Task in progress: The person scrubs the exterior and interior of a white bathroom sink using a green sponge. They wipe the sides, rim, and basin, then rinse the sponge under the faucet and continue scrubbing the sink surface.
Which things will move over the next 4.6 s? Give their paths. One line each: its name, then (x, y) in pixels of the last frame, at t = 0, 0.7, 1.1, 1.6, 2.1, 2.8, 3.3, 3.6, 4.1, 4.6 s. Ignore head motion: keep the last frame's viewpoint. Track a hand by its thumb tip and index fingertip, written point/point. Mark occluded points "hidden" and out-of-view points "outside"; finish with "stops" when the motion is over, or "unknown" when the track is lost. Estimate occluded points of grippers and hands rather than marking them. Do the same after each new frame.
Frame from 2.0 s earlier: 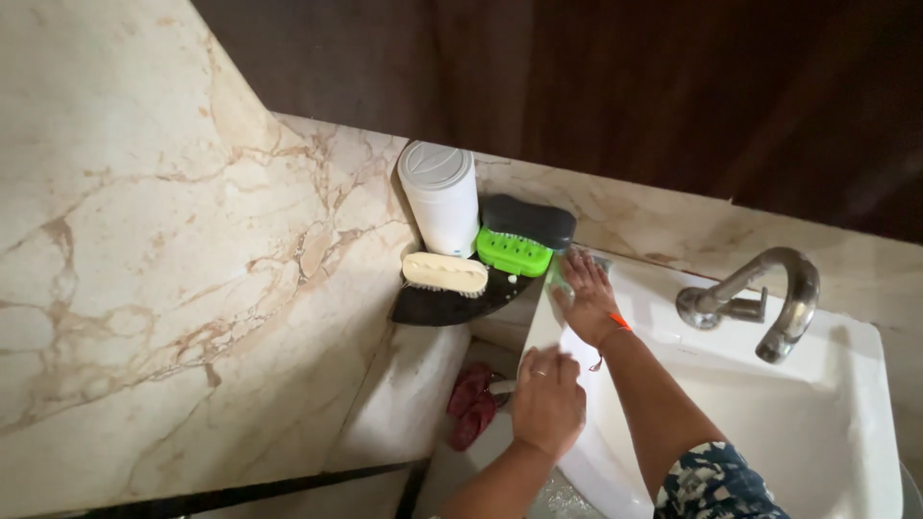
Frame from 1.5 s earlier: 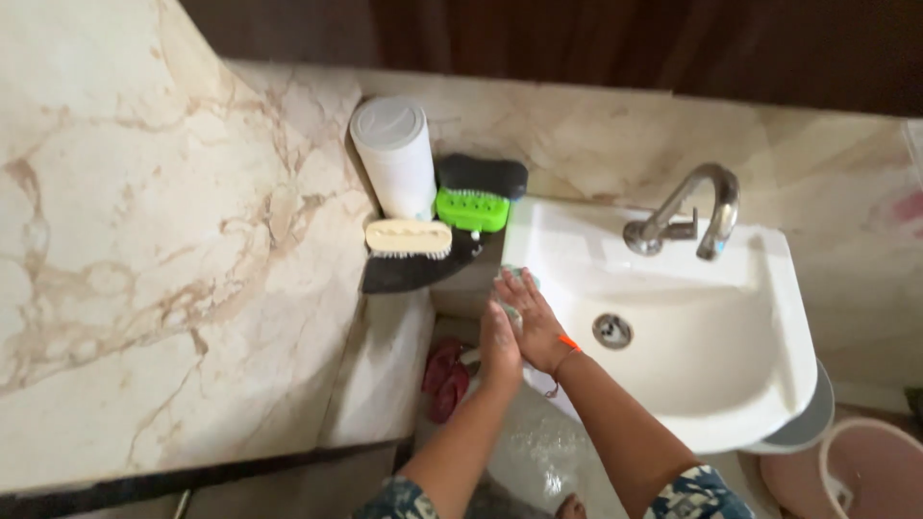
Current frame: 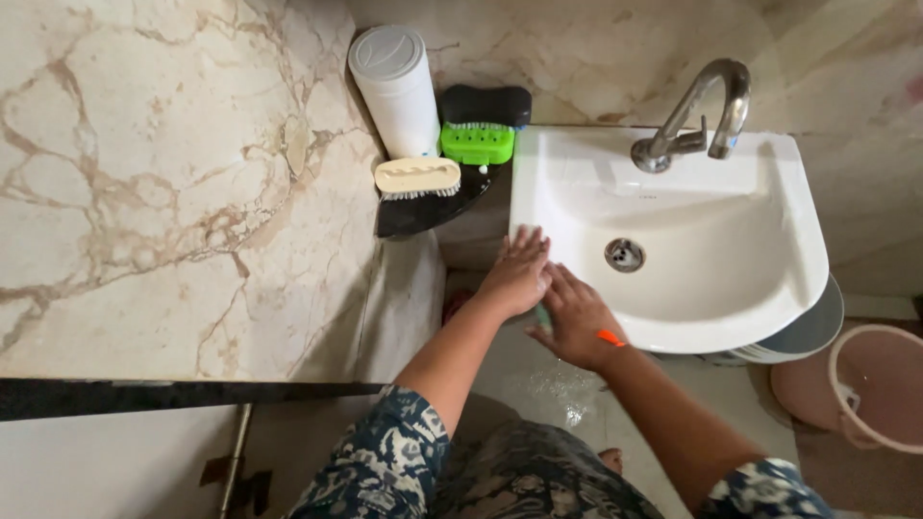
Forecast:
green sponge: (544, 311) (546, 296) (549, 285) (554, 271) (584, 303) (619, 310) (588, 302) (640, 308) (673, 308) (654, 310)
left hand: (548, 272)/(547, 241) (519, 278)/(542, 237) (529, 267)/(543, 230) (538, 267)/(546, 226) (529, 260)/(549, 226) (532, 262)/(551, 227) (531, 265)/(549, 229) (530, 264)/(547, 229) (539, 277)/(547, 242) (603, 355)/(599, 300)
right hand: (529, 331)/(539, 274) (527, 329)/(548, 267) (551, 316)/(544, 275) (546, 306)/(554, 267) (587, 313)/(586, 282) (617, 305)/(621, 301) (593, 308)/(593, 294) (640, 304)/(640, 304) (680, 313)/(685, 317) (662, 332)/(658, 307)

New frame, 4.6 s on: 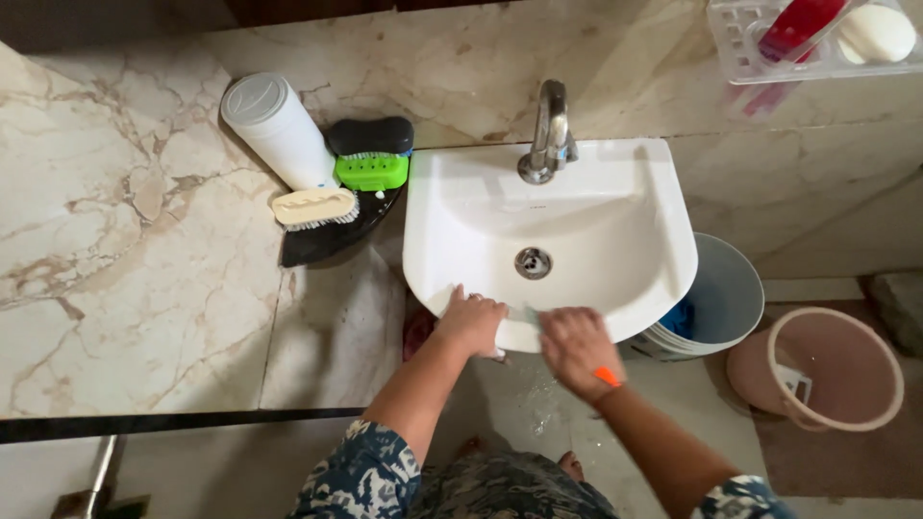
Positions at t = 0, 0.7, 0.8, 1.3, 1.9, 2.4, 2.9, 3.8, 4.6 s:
green sponge: (538, 317) (654, 278) (669, 263) (665, 210) (648, 155) (644, 157) (607, 154) (656, 202) (654, 183)
left hand: (501, 364)/(500, 312) (562, 374)/(538, 321) (563, 373)/(536, 323) (572, 367)/(544, 329) (575, 369)/(542, 328) (574, 367)/(543, 327) (576, 368)/(541, 331) (570, 359)/(543, 320) (570, 361)/(543, 322)
right hand: (544, 339)/(543, 314) (645, 315)/(640, 280) (656, 300)/(654, 266) (653, 243)/(652, 210) (623, 179)/(635, 149) (613, 181)/(628, 148) (584, 181)/(588, 164) (644, 231)/(650, 199) (634, 208)/(640, 173)

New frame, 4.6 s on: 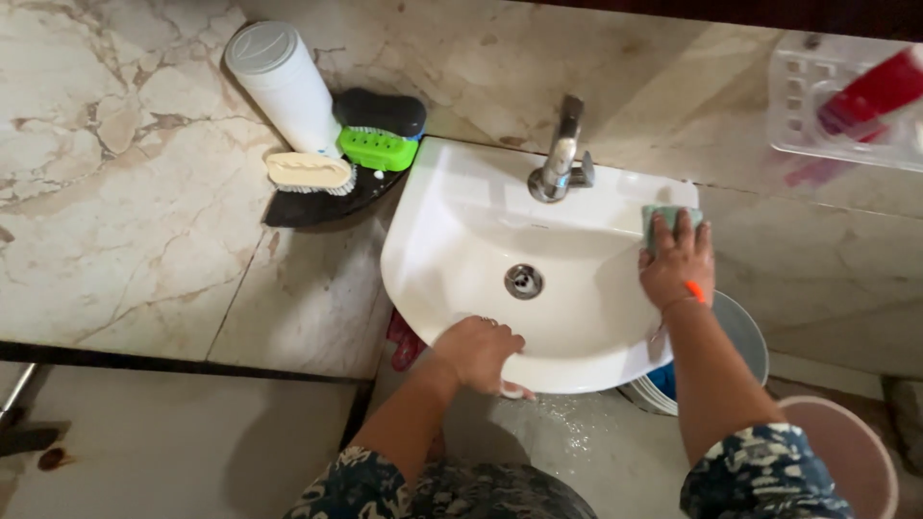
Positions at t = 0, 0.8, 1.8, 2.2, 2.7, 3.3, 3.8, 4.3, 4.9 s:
green sponge: (671, 226) (651, 284) (607, 257) (526, 247) (534, 248) (558, 245) (580, 249) (617, 240) (614, 255)
left hand: (529, 401)/(513, 350) (533, 402)/(514, 348) (435, 291)/(429, 298) (430, 282)/(421, 295) stops
right hand: (643, 249)/(659, 212) (633, 321)/(635, 283) (614, 256)/(631, 248) (533, 231)/(546, 237) (541, 234)/(559, 238) (564, 232)/(581, 240) (594, 238)/(598, 232) (612, 220)/(628, 229) (595, 218)/(595, 226)

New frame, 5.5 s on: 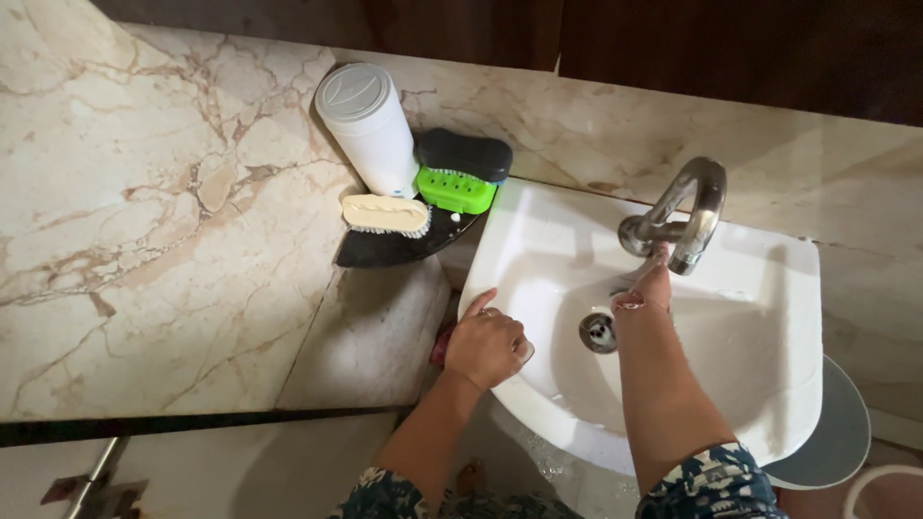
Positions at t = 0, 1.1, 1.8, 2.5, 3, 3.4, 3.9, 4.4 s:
green sponge: hidden (516, 261) (590, 292) (691, 302) (706, 298) (657, 306) (735, 287) (637, 291)
right hand: (664, 244)/(651, 254) (530, 224)/(510, 232) (616, 285)/(602, 283) (732, 299)/(721, 292) (752, 294)/(737, 285) (700, 297)/(677, 289) (788, 271)/(762, 260) (667, 261)/(655, 265)

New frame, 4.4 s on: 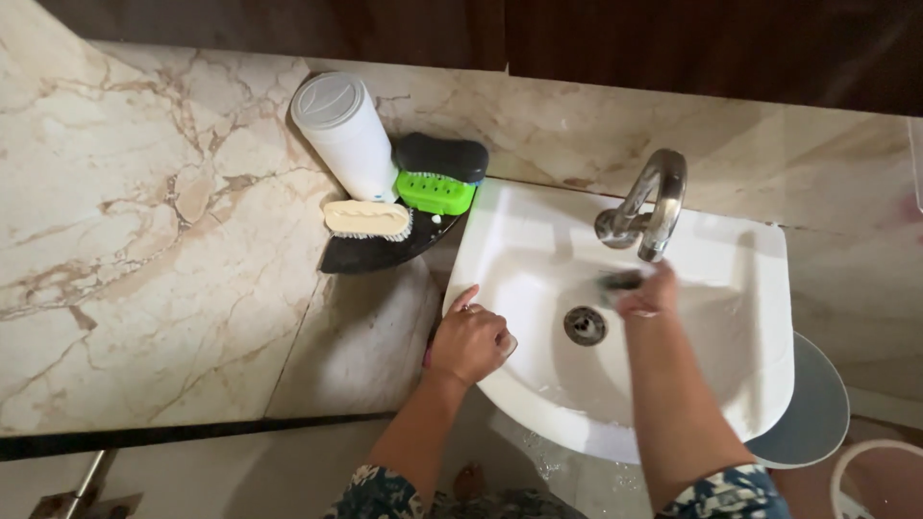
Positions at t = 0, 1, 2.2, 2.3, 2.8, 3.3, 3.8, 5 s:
green sponge: (620, 285) (570, 292) (625, 309) (627, 307) (647, 306) (650, 305) (642, 309) (678, 343)
right hand: (647, 254)/(636, 259) (585, 275)/(570, 278) (626, 295)/(622, 293) (628, 302)/(624, 300) (641, 304)/(641, 300) (642, 314)/(644, 303) (633, 325)/(636, 318) (668, 363)/(664, 330)

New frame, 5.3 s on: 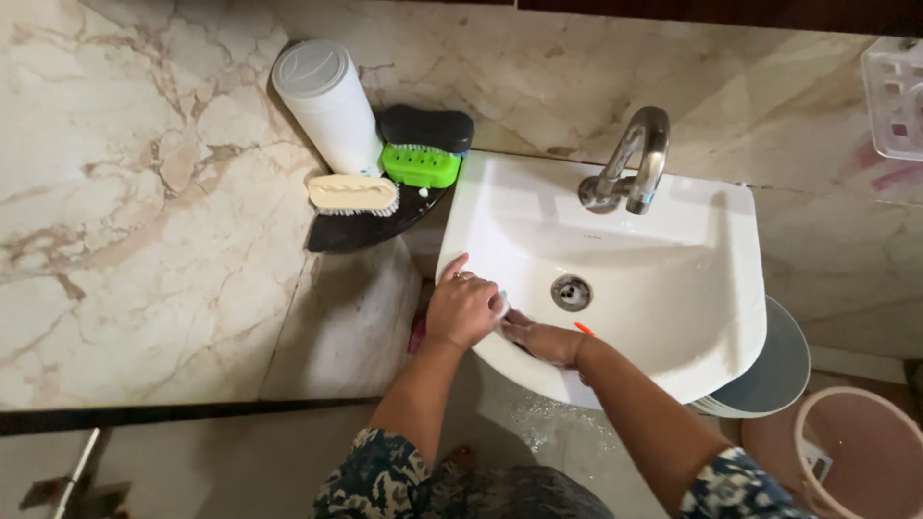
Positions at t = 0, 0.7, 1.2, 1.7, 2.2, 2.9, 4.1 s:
green sponge: (512, 323) (563, 305) (555, 285) (577, 324) (563, 288) (525, 309) (596, 377)
left hand: (495, 294)/(489, 306) (494, 297)/(486, 310) (497, 293)/(489, 302) (499, 293)/(489, 303) (496, 297)/(487, 311) (502, 285)/(499, 292) (501, 283)/(511, 298)
right hand: (509, 333)/(513, 313) (552, 330)/(563, 302) (552, 315)/(553, 284) (577, 343)/(584, 333) (565, 312)/(567, 278) (510, 320)/(514, 304) (593, 382)/(597, 352)

